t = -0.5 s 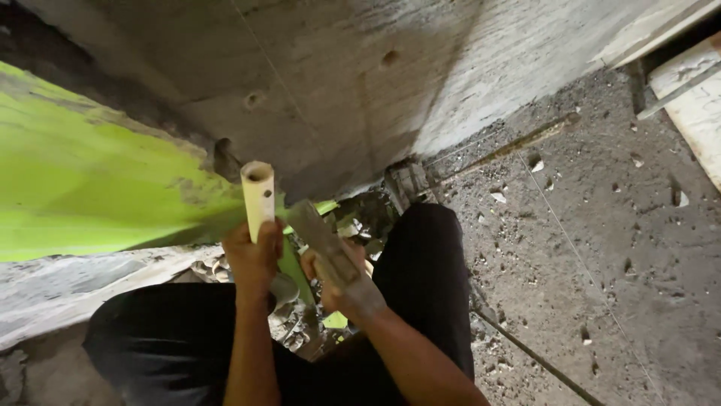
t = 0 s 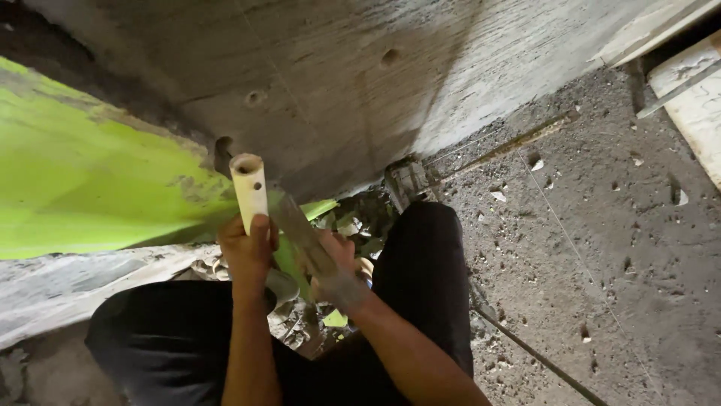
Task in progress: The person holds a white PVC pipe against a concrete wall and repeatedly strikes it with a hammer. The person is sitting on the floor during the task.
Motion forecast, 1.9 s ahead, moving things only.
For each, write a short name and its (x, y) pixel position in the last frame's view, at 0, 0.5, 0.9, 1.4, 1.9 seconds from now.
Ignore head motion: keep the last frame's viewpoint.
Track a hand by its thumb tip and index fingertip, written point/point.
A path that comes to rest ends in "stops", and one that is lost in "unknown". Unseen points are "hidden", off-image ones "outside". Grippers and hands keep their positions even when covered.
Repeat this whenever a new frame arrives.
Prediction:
gray metal hammer: (318, 256) (327, 227) (308, 224) (329, 264) (341, 258)
left hand: (264, 208)/(273, 238) (260, 206)/(272, 230) (270, 207)/(274, 237) (273, 204)/(278, 223) (264, 206)/(284, 225)
right hand: (297, 256)/(308, 253) (326, 262)/(291, 239) (295, 242)/(292, 224) (305, 267)/(299, 241) (314, 269)/(310, 268)

